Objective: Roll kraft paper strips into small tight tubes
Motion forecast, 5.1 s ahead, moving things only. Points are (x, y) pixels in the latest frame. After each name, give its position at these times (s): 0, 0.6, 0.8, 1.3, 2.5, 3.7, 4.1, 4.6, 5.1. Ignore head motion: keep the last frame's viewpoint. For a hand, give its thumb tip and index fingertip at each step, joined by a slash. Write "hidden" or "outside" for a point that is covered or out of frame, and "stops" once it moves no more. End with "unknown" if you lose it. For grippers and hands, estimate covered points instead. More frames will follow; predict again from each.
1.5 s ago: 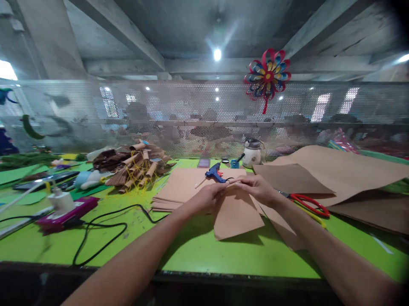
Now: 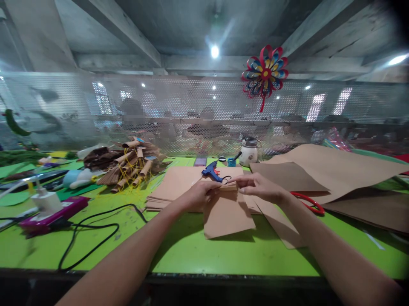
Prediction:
tan kraft paper strip: (228, 212) (228, 212) (229, 212) (227, 213) (232, 217) (237, 217) (236, 218) (233, 222) (234, 215)
left hand: (219, 191)/(224, 191) (218, 192)/(224, 192) (220, 193)/(224, 195) (224, 193)/(223, 198) (223, 194)/(219, 200) (222, 197)/(217, 202) (226, 198)/(221, 202) (227, 197)/(220, 202) (221, 194)/(213, 200)
right hand: (240, 192)/(227, 184) (234, 186)/(228, 188) (233, 186)/(230, 190) (231, 189)/(227, 192) (231, 189)/(230, 192) (236, 187)/(237, 194) (231, 195)/(230, 198) (231, 195)/(231, 200) (238, 189)/(237, 194)

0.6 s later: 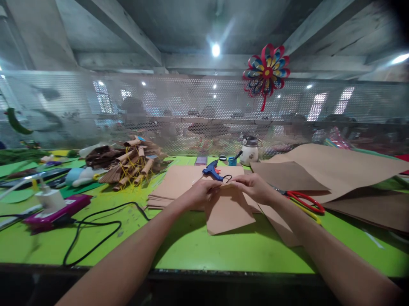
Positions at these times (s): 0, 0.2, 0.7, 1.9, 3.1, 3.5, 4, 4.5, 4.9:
tan kraft paper strip: (229, 210) (230, 210) (227, 211) (232, 215) (238, 215) (237, 216) (234, 219) (234, 213) (234, 210)
left hand: (219, 190)/(224, 191) (221, 192)/(224, 193) (225, 192)/(223, 197) (223, 193)/(219, 198) (222, 196)/(218, 201) (227, 196)/(221, 201) (227, 195)/(221, 200) (222, 192)/(214, 199) (221, 187)/(214, 196)
right hand: (234, 185)/(228, 187) (234, 184)/(231, 188) (231, 187)/(228, 191) (232, 187)/(230, 190) (236, 186)/(238, 192) (232, 193)/(231, 197) (232, 193)/(232, 199) (239, 187)/(238, 192) (240, 180)/(247, 189)

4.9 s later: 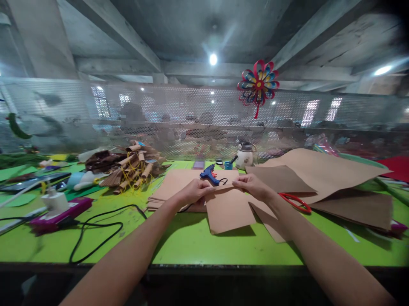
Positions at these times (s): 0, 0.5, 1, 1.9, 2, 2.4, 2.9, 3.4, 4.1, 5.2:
left hand: (217, 189)/(210, 198) (215, 190)/(210, 199) (217, 194)/(211, 202) (221, 191)/(222, 196) (222, 191)/(221, 197) (220, 189)/(220, 193) (219, 187)/(221, 192) (220, 187)/(222, 191) (224, 192)/(221, 197) (222, 191)/(219, 196)
right hand: (234, 183)/(241, 190) (235, 182)/(240, 190) (233, 183)/(239, 191) (226, 186)/(222, 183) (226, 185)/(222, 183) (225, 193)/(219, 181) (226, 190)/(220, 179) (225, 196)/(220, 175) (226, 194)/(220, 176) (227, 187)/(222, 176)

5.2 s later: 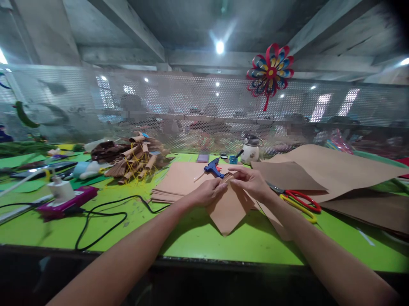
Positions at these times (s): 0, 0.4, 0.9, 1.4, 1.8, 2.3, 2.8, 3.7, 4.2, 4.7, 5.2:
tan kraft paper strip: (230, 207) (230, 208) (230, 209) (230, 210) (232, 212) (231, 213) (230, 213) (230, 216) (234, 212) (236, 207) (238, 203)
left hand: (228, 185)/(223, 191) (228, 188)/(225, 189) (231, 189)/(229, 193) (230, 190)/(230, 194) (230, 190)/(233, 192) (230, 191)/(232, 195) (231, 190)/(228, 198) (232, 192)/(231, 197) (230, 193)/(226, 199) (231, 191)/(226, 198) (232, 190)/(223, 198)
right hand: (233, 182)/(228, 170) (229, 185)/(226, 168) (230, 185)/(226, 165) (231, 186)/(224, 171) (233, 186)/(228, 182) (234, 186)/(231, 187) (233, 186)/(232, 187) (230, 188)/(230, 189) (233, 185)/(232, 187) (235, 181)/(237, 185) (239, 178)/(240, 182)

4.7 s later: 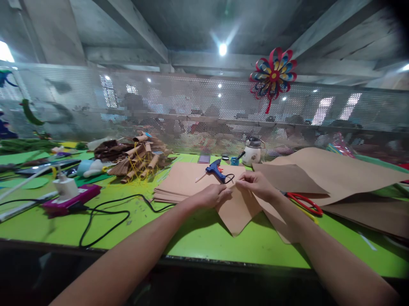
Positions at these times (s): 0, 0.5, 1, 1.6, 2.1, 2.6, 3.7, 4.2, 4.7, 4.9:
tan kraft paper strip: (238, 208) (241, 204) (241, 202) (238, 203) (237, 205) (238, 202) (240, 201) (241, 200) (237, 198) (234, 192)
left hand: (233, 192)/(228, 199) (235, 191)/(225, 199) (234, 190)/(227, 199) (232, 186)/(226, 195) (231, 187)/(223, 196) (228, 195)/(221, 199) (227, 188)/(226, 194) (228, 190)/(227, 195) (226, 184)/(227, 186) (225, 180)/(226, 180)
right hand: (237, 182)/(239, 186) (242, 180)/(242, 183) (243, 179)/(243, 183) (238, 180)/(238, 183) (238, 181)/(239, 184) (242, 179)/(242, 182) (246, 174)/(242, 178) (247, 174)/(240, 175) (246, 182)/(239, 175) (245, 180)/(240, 174)

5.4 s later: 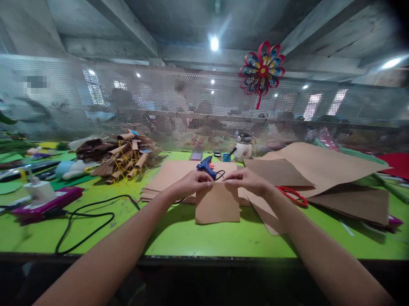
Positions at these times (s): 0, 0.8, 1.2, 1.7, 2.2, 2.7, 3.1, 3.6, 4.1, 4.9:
tan kraft paper strip: (217, 202) (216, 206) (216, 207) (216, 207) (216, 207) (216, 207) (217, 208) (218, 218) (219, 213) (221, 210)
left hand: (215, 185)/(215, 188) (209, 195)/(210, 196) (204, 195)/(209, 197) (212, 195)/(208, 197) (211, 197)/(209, 200) (208, 201)/(210, 203) (208, 201)/(212, 202) (215, 196)/(204, 201) (222, 194)/(216, 204) (221, 192)/(217, 198)
right hand: (229, 183)/(223, 184) (226, 195)/(223, 197) (228, 195)/(224, 196) (223, 195)/(225, 196) (220, 197)/(222, 199) (222, 200)/(222, 200) (226, 202)/(223, 201) (230, 201)/(222, 198) (232, 195)/(224, 190) (233, 188)/(236, 196)

